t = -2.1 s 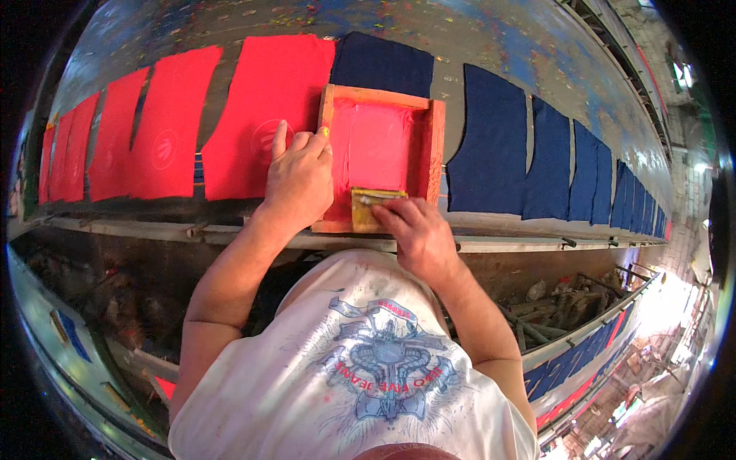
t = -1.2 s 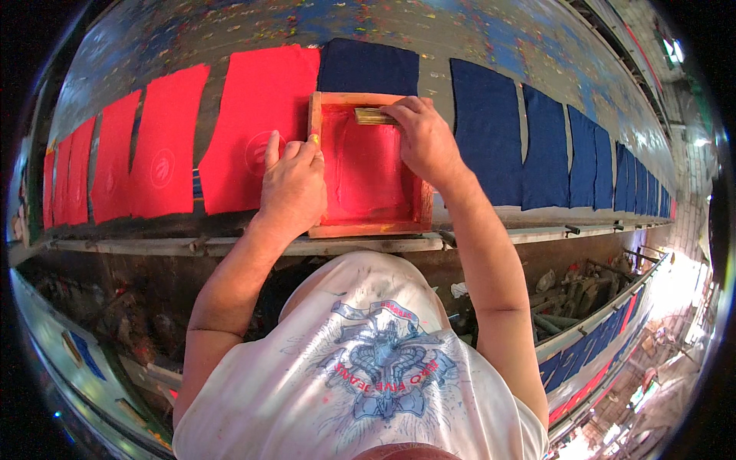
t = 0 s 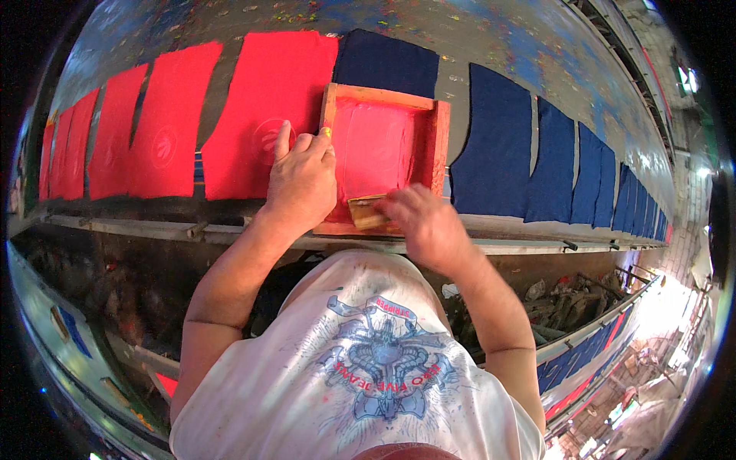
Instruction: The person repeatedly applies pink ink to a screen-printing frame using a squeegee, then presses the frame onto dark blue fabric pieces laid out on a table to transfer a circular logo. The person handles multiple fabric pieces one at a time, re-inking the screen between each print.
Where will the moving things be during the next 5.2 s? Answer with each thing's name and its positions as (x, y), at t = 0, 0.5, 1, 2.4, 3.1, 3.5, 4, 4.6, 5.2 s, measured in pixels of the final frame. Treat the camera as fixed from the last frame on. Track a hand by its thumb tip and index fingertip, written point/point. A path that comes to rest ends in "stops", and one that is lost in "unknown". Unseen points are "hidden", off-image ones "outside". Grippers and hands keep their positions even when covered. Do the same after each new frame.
wooden screen-printing frame: (381, 159) (381, 159) (382, 157) (380, 159) (384, 161) (386, 154) (333, 135) (266, 121) (493, 152)
yellow squeegee: (373, 213) (377, 197) (369, 156) (366, 218) (480, 216) stops
left hand: (328, 167)/(327, 147) (327, 170)/(325, 147) (326, 167)/(325, 143) (322, 176)/(322, 142) (325, 182)/(326, 152) (326, 182)/(328, 168) (265, 178)/(257, 168) (201, 182)/(192, 172) (441, 168)/(450, 154)
right hand: (403, 223)/(384, 202) (402, 214)/(381, 193) (401, 174)/(380, 153) (382, 249)/(378, 220) (374, 78)/(383, 83) (364, 65)/(379, 84) (398, 33)/(392, 37) (387, 229)/(381, 188) (514, 222)/(524, 195)

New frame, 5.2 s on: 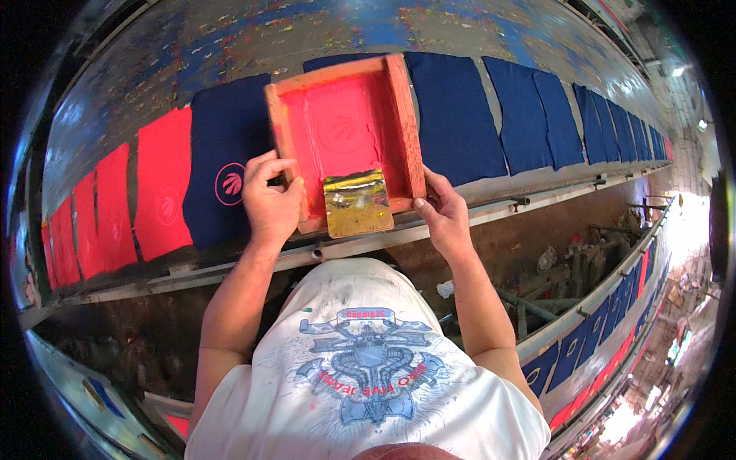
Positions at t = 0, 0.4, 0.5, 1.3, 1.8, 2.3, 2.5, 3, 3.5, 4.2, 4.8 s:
wooden screen-printing frame: (344, 140) (362, 162) stops
yellow squeegee: (358, 204) (358, 204) (358, 204) (374, 215) (386, 215) (368, 143) (361, 117) (377, 209) (379, 208) (352, 136) (369, 120)
left hand: (295, 182)/(291, 165) (314, 190)/(313, 178) (315, 192)/(313, 180) (323, 198)/(311, 163) (324, 184)/(318, 159) (320, 182)/(320, 164) (318, 183)/(318, 166) (315, 185)/(316, 167) (313, 187)/(316, 168) (324, 182)/(321, 164) (323, 180)/(319, 168)
right hand: (412, 204)/(416, 168) (426, 212)/(422, 184) (427, 212)/(422, 184) (399, 235)/(381, 212) (410, 232)/(384, 208) (393, 158)/(367, 138) (386, 125)/(363, 112) (396, 226)/(370, 206) (398, 225)/(378, 203) (373, 140)/(350, 129) (395, 124)/(374, 114)

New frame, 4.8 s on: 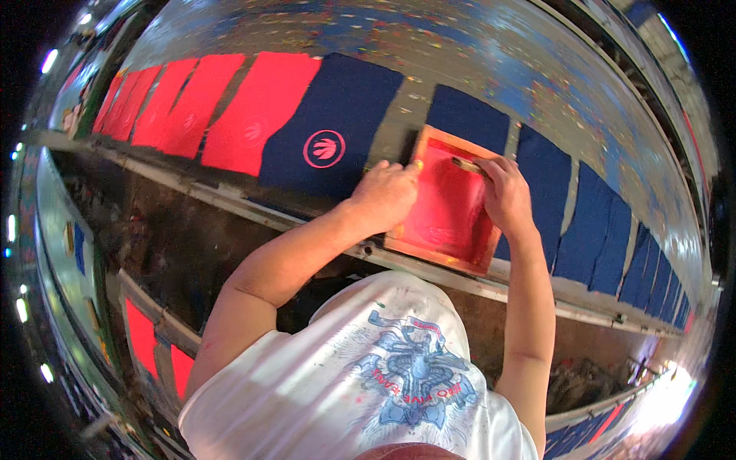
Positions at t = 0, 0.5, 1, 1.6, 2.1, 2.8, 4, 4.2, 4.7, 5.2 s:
yellow squeegee: (468, 166) (445, 233) (443, 234) (452, 230) (456, 186) (442, 239) (440, 248) (452, 246) stops
left hand: (406, 194)/(407, 181) (398, 194)/(407, 180) (397, 194)/(404, 181) (395, 191)/(401, 181) (393, 189)/(398, 178) (396, 192)/(400, 182) (406, 185)/(399, 147) (406, 195)/(393, 152) (407, 204)/(394, 164) (405, 207)/(398, 160)
right hand: (488, 182)/(477, 164) (464, 243)/(452, 224) (457, 248)/(443, 227) (455, 246)/(444, 223) (468, 203)/(454, 179) (452, 257)/(441, 233) (435, 277)/(433, 252) (457, 231)/(465, 206) (449, 122)/(462, 136) (457, 109)/(472, 125)

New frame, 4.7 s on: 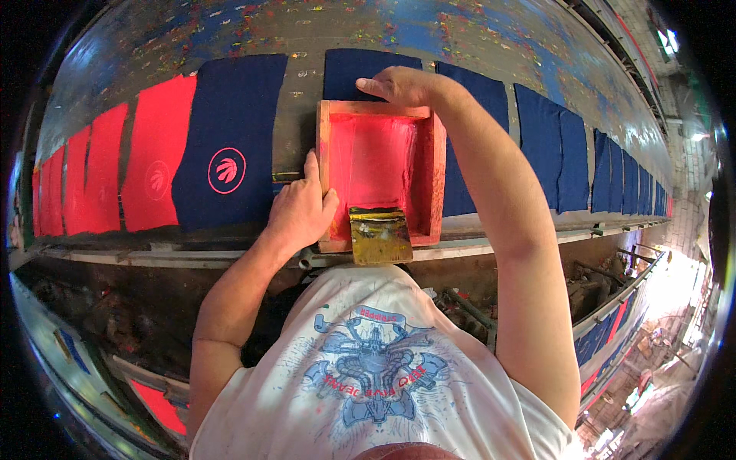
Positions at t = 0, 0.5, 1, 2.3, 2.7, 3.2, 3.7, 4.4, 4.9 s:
wooden screen-printing frame: (381, 172) (381, 171) (365, 136) (387, 152) (391, 154) stops
yellow squeegee: (379, 236) (379, 236) (379, 236) (379, 236) (395, 217) (400, 228) (395, 120) (395, 221) (397, 190)
left hand: (331, 191)/(305, 153) (329, 198)/(304, 152) (306, 172)/(288, 131) (333, 174)/(304, 124) (335, 170)/(306, 123) (341, 180)/(314, 127) (341, 182)/(317, 131) (341, 178)/(318, 128) (339, 171)/(320, 124)
right hand: (350, 88)/(372, 95) (354, 70)/(380, 80) (498, 157)/(490, 130) (438, 250)/(446, 213) (408, 249)/(392, 217) (414, 257)/(398, 224) (424, 141)/(402, 112) (418, 248)/(395, 217) (418, 215)/(401, 184)

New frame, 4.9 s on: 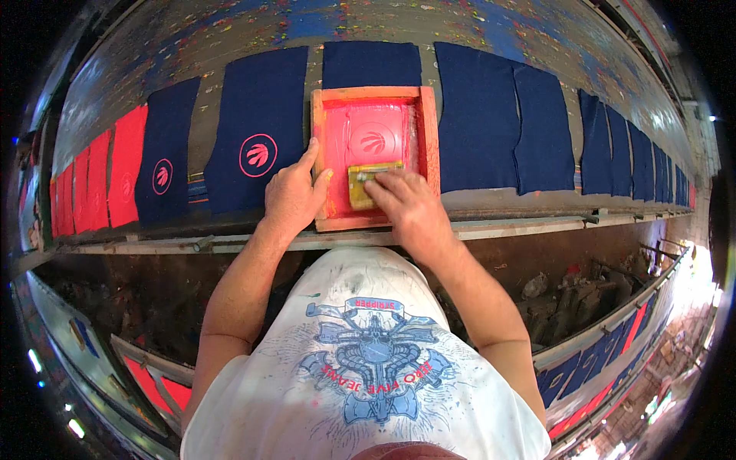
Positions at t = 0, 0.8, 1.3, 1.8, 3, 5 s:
wooden screen-printing frame: (375, 156) (370, 152) (380, 157) (376, 153) (373, 158) (393, 151)
yellow squeegee: (374, 186) (371, 202) (373, 177) (367, 156) (375, 201) (389, 204)
dark blue fabric piece: (544, 130) (544, 130) (544, 130) (544, 130) (544, 130) (589, 112)
left hand: (329, 173)/(313, 138) (317, 171)/(310, 142) (319, 173)/(315, 159) (316, 164)/(312, 142) (315, 168)/(308, 143) (556, 86)/(555, 93)
right hand: (390, 205)/(372, 180) (381, 221)/(365, 196) (400, 197)/(376, 171) (395, 173)/(369, 153) (388, 224)/(373, 203) (616, 120)/(615, 111)

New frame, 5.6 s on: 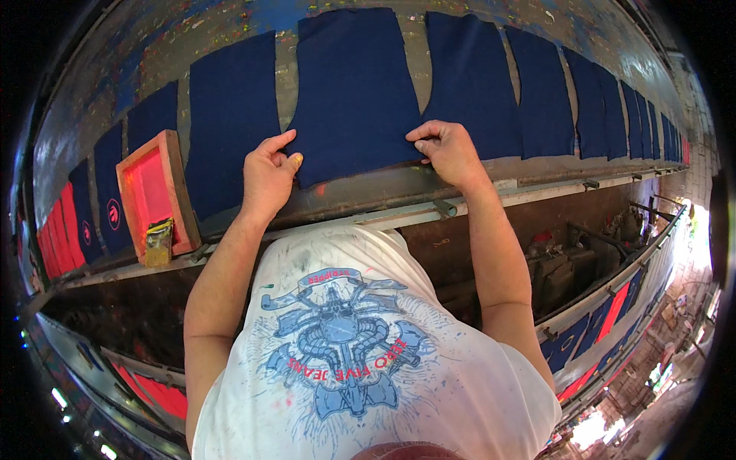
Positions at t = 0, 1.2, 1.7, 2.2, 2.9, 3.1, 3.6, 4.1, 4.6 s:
dark blue fabric piece: (232, 121) (244, 122) (240, 109) (246, 123) (239, 127) (241, 128) (249, 128) (254, 125) (243, 131)
left hand: (299, 159)/(297, 137) (223, 209)/(222, 202) (206, 167)/(206, 157) (224, 203)/(223, 200) (209, 215)/(208, 211) (216, 215)/(214, 210) (229, 218)/(228, 209) (275, 130)/(268, 90) (245, 117)/(242, 84)
right hand: (414, 142)/(408, 138) (338, 182)/(338, 176) (295, 157)/(290, 146) (297, 164)/(300, 157) (301, 167)/(299, 161) (305, 168)/(301, 162) (310, 175)/(311, 169) (314, 182)/(314, 175) (313, 196)/(305, 187)

